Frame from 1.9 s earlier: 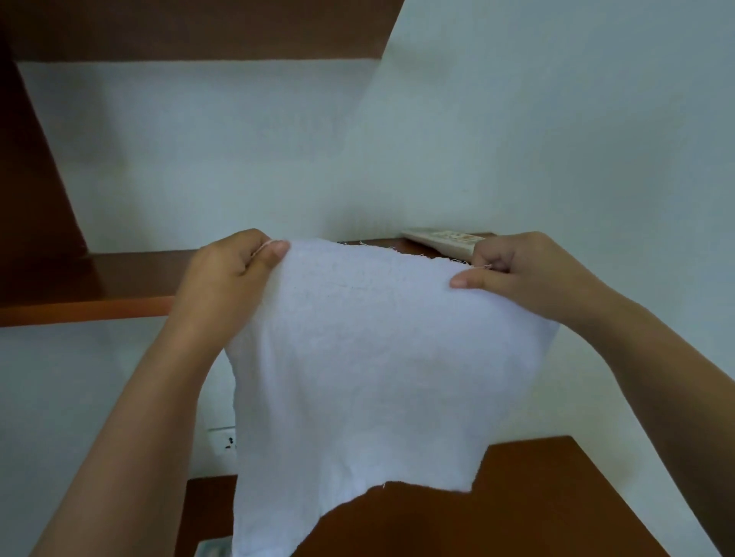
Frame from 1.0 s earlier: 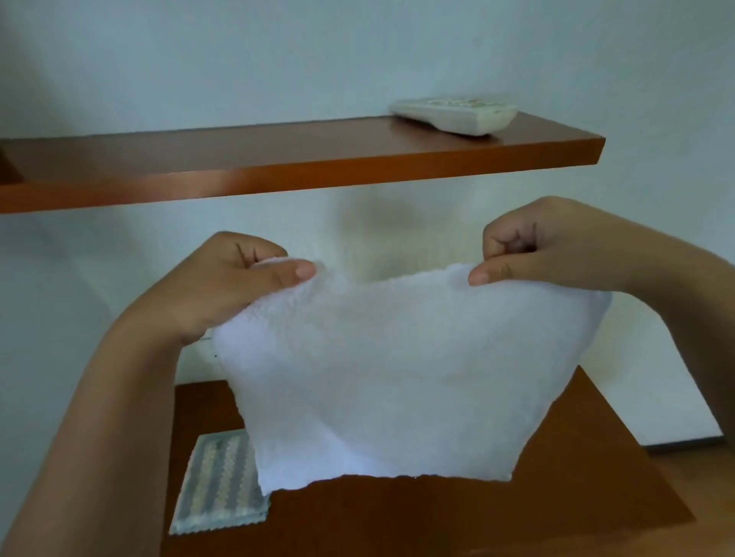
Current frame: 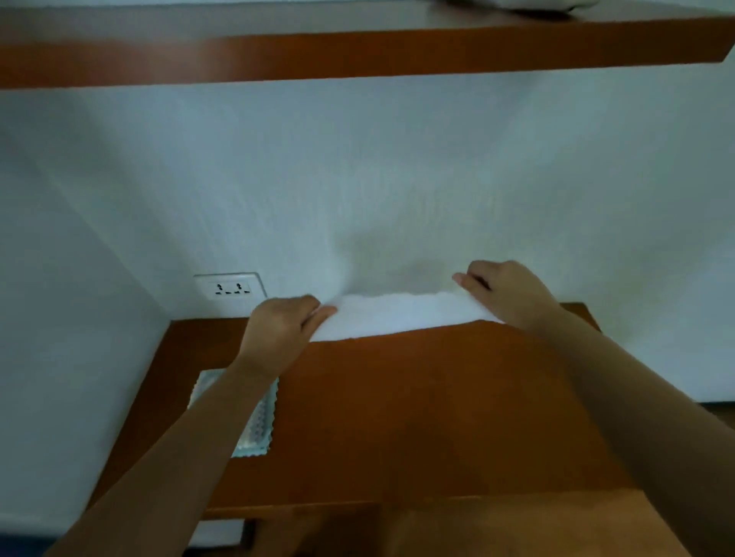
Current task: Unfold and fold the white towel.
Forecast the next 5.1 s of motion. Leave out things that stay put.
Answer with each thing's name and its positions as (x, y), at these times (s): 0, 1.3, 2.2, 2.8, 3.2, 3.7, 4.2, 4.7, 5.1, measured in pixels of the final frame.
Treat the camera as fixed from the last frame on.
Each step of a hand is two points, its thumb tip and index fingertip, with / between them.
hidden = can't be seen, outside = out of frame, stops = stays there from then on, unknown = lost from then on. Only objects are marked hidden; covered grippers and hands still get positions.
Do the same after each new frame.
white towel: (396, 312) (387, 407) (387, 398) (390, 401) (391, 416) stops
left hand: (334, 302)/(311, 327) (328, 450)/(334, 443) (374, 357)/(370, 342) (348, 333)/(331, 318) (382, 375)/(373, 362) (343, 380)/(326, 359) (373, 415)/(359, 395) (354, 424)/(342, 407) (376, 448)/(360, 429)
right hand: (455, 275)/(476, 294) (433, 420)/(431, 422) (372, 359)/(378, 326) (423, 336)/(434, 315) (385, 381)/(392, 354) (424, 365)/(438, 341) (404, 412)/(412, 383) (431, 412)/(445, 380) (387, 460)/(395, 425)

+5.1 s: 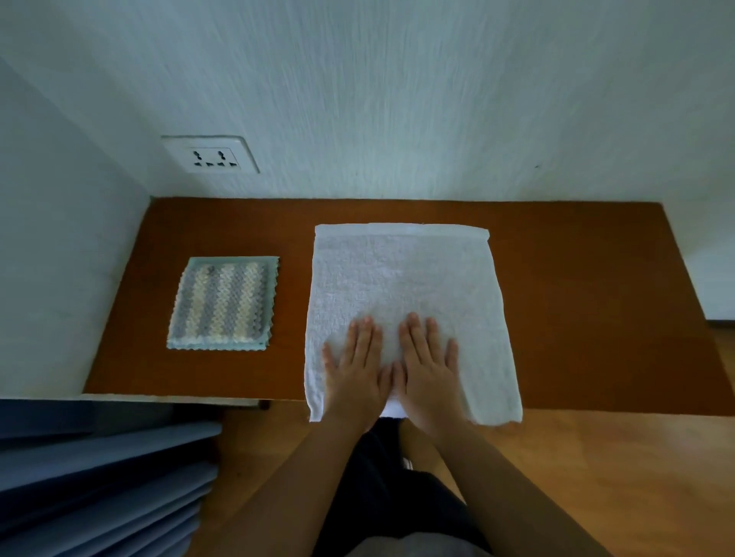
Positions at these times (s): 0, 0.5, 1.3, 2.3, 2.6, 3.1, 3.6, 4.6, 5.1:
white towel: (405, 316) (404, 316) (406, 310) (406, 303) (407, 305) (404, 304) (405, 304) (404, 318) (419, 269)
left hand: (385, 352)/(368, 330) (346, 352)/(332, 331) (376, 357)/(362, 324) (352, 348)/(340, 319) (367, 335)/(355, 316) (363, 319)/(358, 292) (388, 358)/(379, 311) (340, 393)/(358, 344) (313, 252)/(331, 249)
right hand: (396, 364)/(407, 329) (468, 354)/(483, 316) (410, 352)/(427, 322) (459, 337)/(476, 308) (436, 320)/(456, 298) (426, 307)/(436, 282) (415, 341)/(428, 312) (485, 399)/(453, 347) (521, 271)/(504, 266)

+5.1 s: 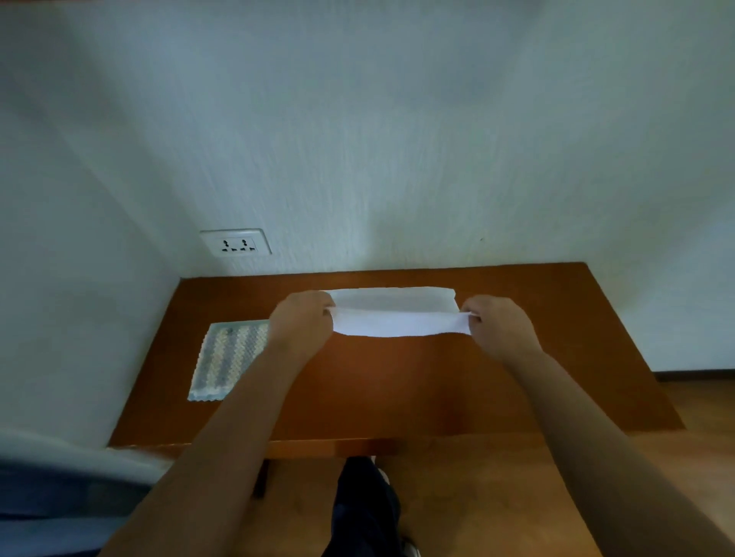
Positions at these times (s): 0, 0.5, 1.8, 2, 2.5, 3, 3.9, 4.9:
white towel: (396, 312) (405, 320) (382, 339) (386, 339) (380, 331) (387, 337) (388, 347) (389, 348)
left hand: (317, 302)/(330, 301) (277, 275)/(282, 291) (339, 284)/(341, 265) (366, 307)/(365, 282) (357, 293)/(330, 274) (373, 324)/(367, 309) (378, 365)/(368, 339) (361, 381)/(344, 354)
right hand: (472, 309)/(460, 308) (502, 262)/(490, 283) (401, 281)/(401, 261) (375, 327)/(377, 296) (407, 289)/(419, 293) (376, 319)/(383, 300) (387, 359)/(394, 332) (432, 373)/(440, 353)

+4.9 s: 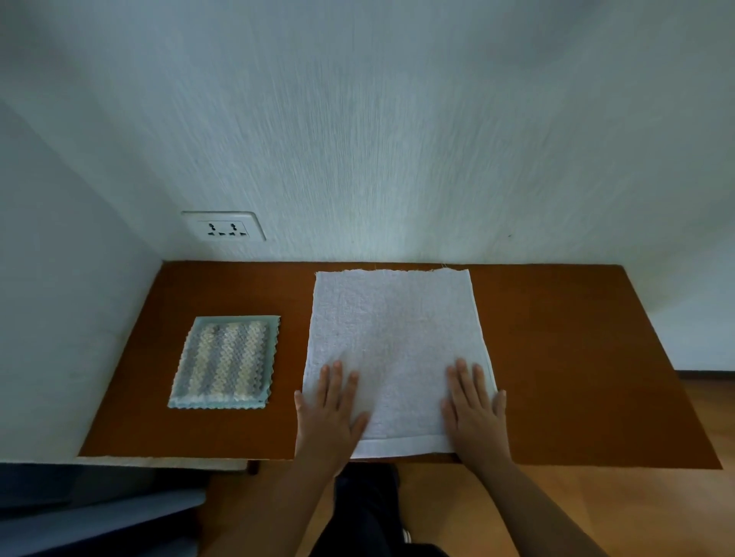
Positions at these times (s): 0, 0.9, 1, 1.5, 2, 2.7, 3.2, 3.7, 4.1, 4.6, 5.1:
white towel: (396, 358) (401, 377) (401, 374) (403, 420) (400, 402) (406, 381) stops
left hand: (364, 396)/(346, 361) (340, 462)/(360, 406) (333, 456)/(358, 409) (312, 447)/(317, 467) (324, 382)/(322, 374) (341, 327)/(347, 333) (335, 324)/(327, 332) (368, 361)/(369, 342) (386, 373)/(377, 353) (350, 370)/(338, 345) (383, 361)/(375, 343)
right hand: (444, 393)/(452, 365) (474, 460)/(450, 407) (477, 455)/(446, 405) (479, 454)/(468, 460) (485, 384)/(484, 395) (486, 347)/(484, 351) (488, 343)/(490, 349) (445, 356)/(461, 331) (404, 376)/(413, 355) (460, 375)/(477, 358) (417, 368)/(426, 345)

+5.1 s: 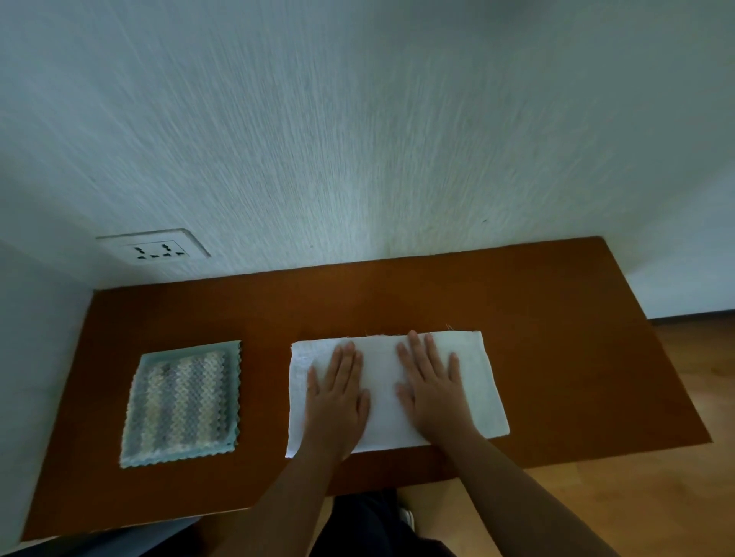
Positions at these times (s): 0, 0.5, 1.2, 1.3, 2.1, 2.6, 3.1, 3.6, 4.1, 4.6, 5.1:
white towel: (390, 392) (393, 391) (390, 396) (392, 397) (393, 396) (394, 395) (391, 396) (391, 396) (387, 391) (381, 355) (383, 358)
left hand: (361, 378)/(351, 355) (340, 406)/(339, 394) (377, 377)/(375, 342) (378, 375)/(379, 341) (369, 346)/(358, 334) (360, 338)/(347, 321) (375, 371)/(366, 346) (356, 383)/(345, 348) (369, 404)/(354, 364) (365, 365)/(354, 351) (375, 409)/(367, 370)
right hand: (398, 379)/(407, 349) (437, 378)/(436, 365) (415, 452)/(415, 442) (421, 462)/(419, 447) (375, 338)/(384, 311) (387, 331)/(395, 312) (389, 373)/(393, 335) (412, 368)/(416, 343) (407, 401)/(413, 365) (396, 363)/(406, 340) (399, 403)/(404, 372)

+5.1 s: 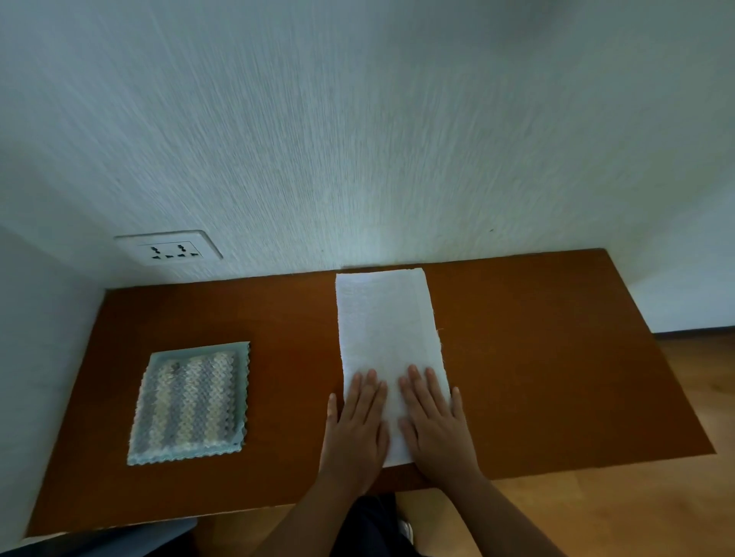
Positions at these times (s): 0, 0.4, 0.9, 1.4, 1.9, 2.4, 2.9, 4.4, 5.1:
white towel: (389, 362) (391, 364) (393, 373) (388, 388) (391, 394) (398, 436) (396, 431) (390, 408) (387, 410)
left hand: (381, 412)/(373, 373) (362, 424)/(351, 383) (390, 484)/(374, 419) (368, 522)/(376, 455) (366, 478)/(375, 440) (371, 460)/(368, 480) (357, 413)/(365, 416) (330, 378)/(329, 365) (368, 391)/(354, 365)
right hand: (405, 407)/(409, 377) (432, 422)/(438, 382) (414, 484)/(418, 419) (453, 504)/(420, 431) (437, 486)/(416, 449) (447, 472)/(450, 497) (432, 410)/(430, 426) (432, 360)/(444, 340) (405, 385)/(417, 360)

